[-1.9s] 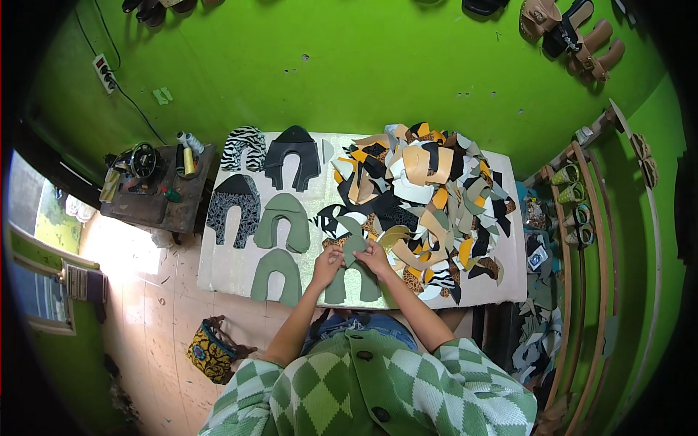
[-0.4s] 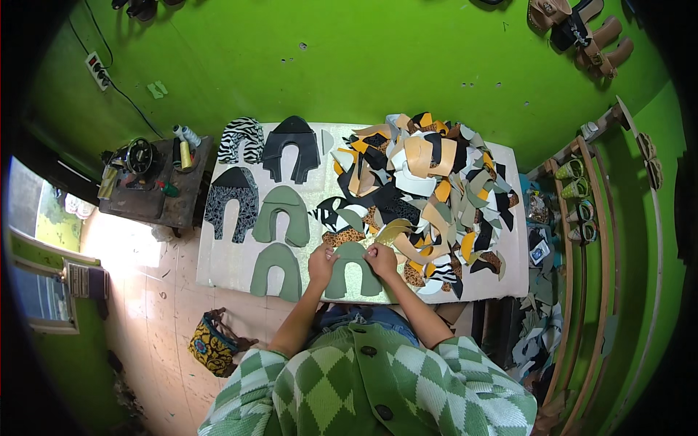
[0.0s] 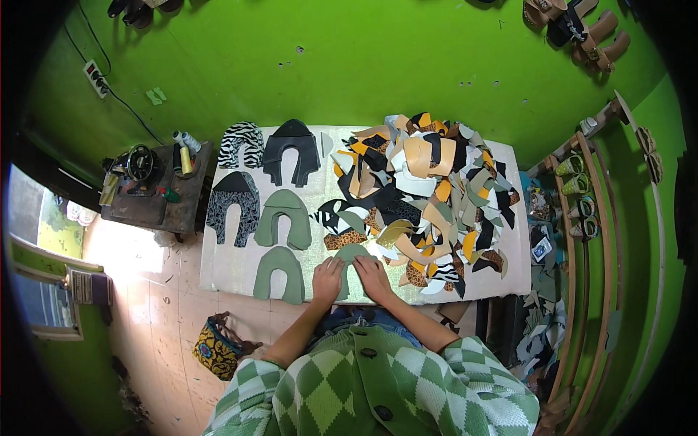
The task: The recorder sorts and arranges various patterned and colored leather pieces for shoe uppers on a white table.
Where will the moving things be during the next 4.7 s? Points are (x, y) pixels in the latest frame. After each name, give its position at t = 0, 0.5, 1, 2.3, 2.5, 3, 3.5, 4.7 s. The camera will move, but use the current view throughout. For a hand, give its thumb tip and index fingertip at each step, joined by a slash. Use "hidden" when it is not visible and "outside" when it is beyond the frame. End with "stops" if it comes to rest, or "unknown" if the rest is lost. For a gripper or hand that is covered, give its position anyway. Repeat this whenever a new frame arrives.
left hand: (339, 276)/(344, 262) (338, 284)/(343, 266) (340, 285)/(344, 267) (340, 262)/(337, 259) stops
right hand: (362, 274)/(357, 261) (364, 280)/(358, 263) (361, 280)/(357, 262) (360, 261)/(367, 243) (357, 263)/(361, 249) (360, 252)/(363, 246) (356, 254)/(361, 246) (357, 259)/(361, 249)

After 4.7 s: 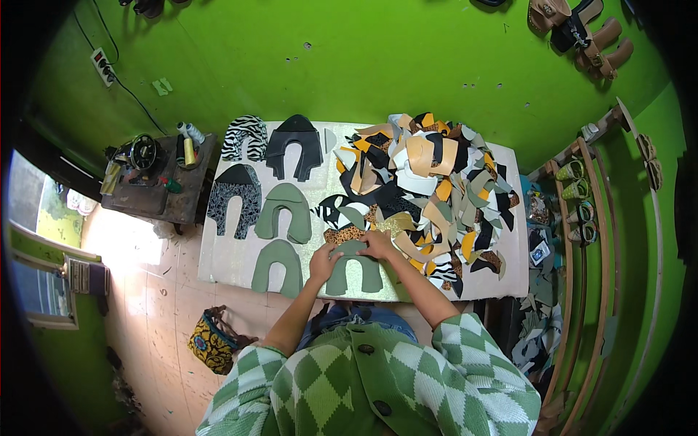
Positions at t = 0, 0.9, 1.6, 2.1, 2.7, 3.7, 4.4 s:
green leather toe cap: (351, 246) (351, 250) (352, 250) (349, 249) (347, 241) (282, 251) (283, 249)
green U-shaped leather upper: (353, 257) (353, 258) (353, 258) (352, 258) (351, 255) (282, 264) (283, 261)
left hand: (342, 255)/(337, 250) (342, 256)/(336, 250) (342, 255)/(337, 250) (340, 255)/(334, 251) (338, 252)/(333, 246) (271, 259)/(265, 253) (273, 255)/(266, 249)
right hand: (356, 255)/(360, 245) (356, 257)/(357, 249) (360, 253)/(366, 249) (361, 256)/(369, 249) (359, 246)/(364, 243) (295, 263)/(299, 264) (301, 261)/(307, 260)

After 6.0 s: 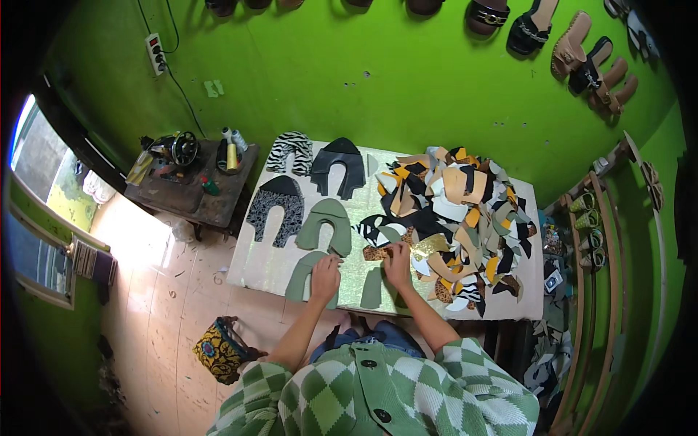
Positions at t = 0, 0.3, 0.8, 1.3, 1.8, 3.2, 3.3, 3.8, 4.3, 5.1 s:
green leather toe cap: (390, 233) (390, 233) (400, 238) (403, 246) (420, 256) (391, 263) (390, 265) (387, 269) stops
left hand: (335, 272)/(339, 262) (363, 266)/(366, 259) (373, 255)/(364, 238) (392, 256)/(388, 249) (412, 255)/(410, 251) (380, 264)/(379, 259) (380, 266)/(378, 262) (372, 273)/(367, 269) stops
right hand: (387, 258)/(388, 248) (390, 246)/(403, 235) (404, 247)/(407, 240) (410, 249)/(409, 239) (426, 254)/(425, 245) (400, 267)/(399, 256) (397, 271)/(397, 259) (397, 272)/(403, 267) stops

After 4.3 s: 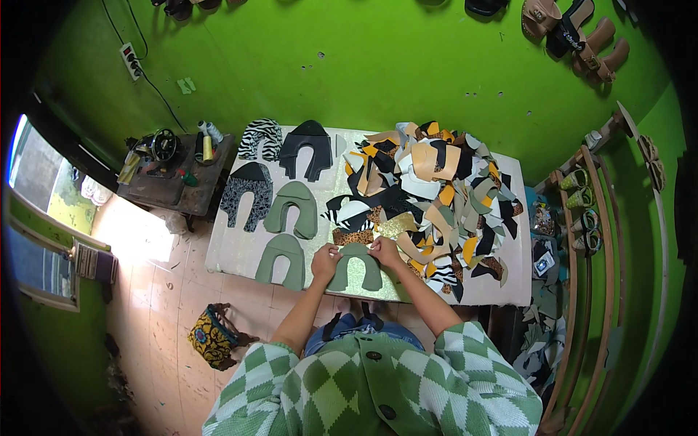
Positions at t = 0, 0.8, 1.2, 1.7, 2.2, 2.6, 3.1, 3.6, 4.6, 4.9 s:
left hand: (340, 256)/(336, 250) (337, 257)/(333, 252) (340, 257)/(335, 251) (345, 273)/(346, 258) (352, 275)/(350, 257) (354, 276)/(351, 257) (354, 274)/(351, 256) (355, 276)/(351, 256) (336, 271)/(332, 258) (338, 259)/(331, 254)
right hand: (367, 254)/(374, 248) (366, 254)/(373, 247) (369, 253)/(373, 247) (369, 268)/(366, 258) (365, 272)/(361, 257) (365, 273)/(361, 257) (369, 274)/(366, 257) (371, 272)/(366, 257) (381, 264)/(374, 254) (376, 258)/(378, 249)

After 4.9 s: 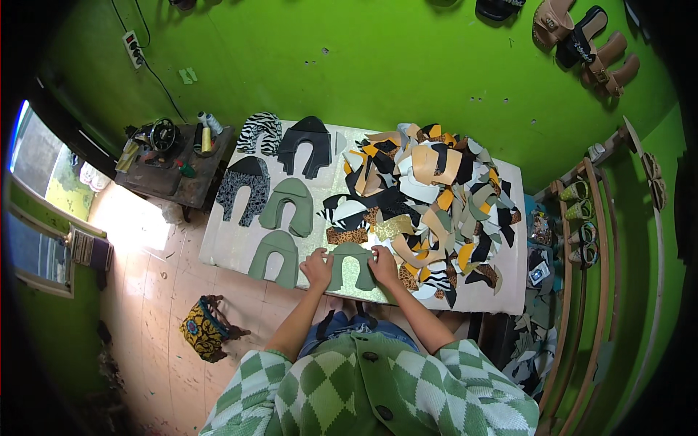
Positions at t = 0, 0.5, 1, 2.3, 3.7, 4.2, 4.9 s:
green leather toe cap: (350, 250) (350, 249) (349, 250) (303, 272) (290, 241) (288, 241) (285, 239)
green U-shaped leather upper: (351, 256) (350, 255) (350, 257) (307, 279) (287, 252) (286, 253) (282, 250)
left hand: (332, 258)/(325, 253) (336, 256)/(330, 253) (337, 256)/(332, 253) (292, 283)/(289, 281) (275, 245)/(273, 242) (272, 244)/(271, 242) (275, 268)/(279, 248)
right hand: (370, 258)/(373, 250) (363, 256)/(372, 246) (359, 254)/(360, 246) (319, 268)/(318, 262) (302, 249)/(308, 250) (303, 251)/(307, 252) (284, 267)/(290, 249)

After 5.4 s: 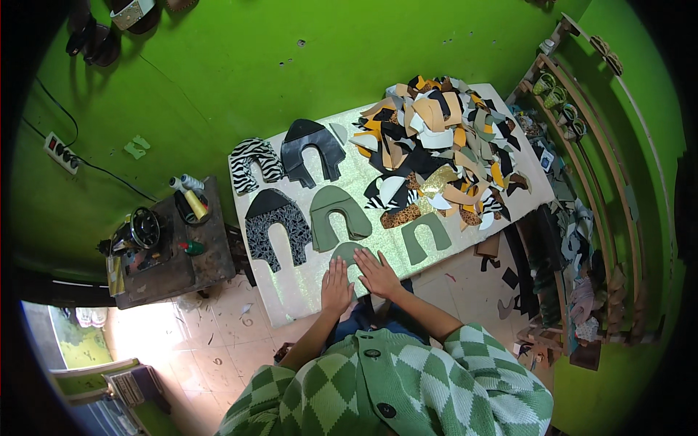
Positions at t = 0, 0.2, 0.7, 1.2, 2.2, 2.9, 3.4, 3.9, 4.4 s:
green leather toe cap: hidden hidden hidden hidden (457, 146) (405, 217) stops
right hand: (360, 278)/(356, 256) (360, 277)/(356, 256) (387, 253)/(377, 240) (465, 184)/(463, 175) (469, 157)/(466, 152) (420, 218)/(423, 212) (421, 218)/(426, 213) (425, 219)/(426, 215) (426, 236)/(416, 222)

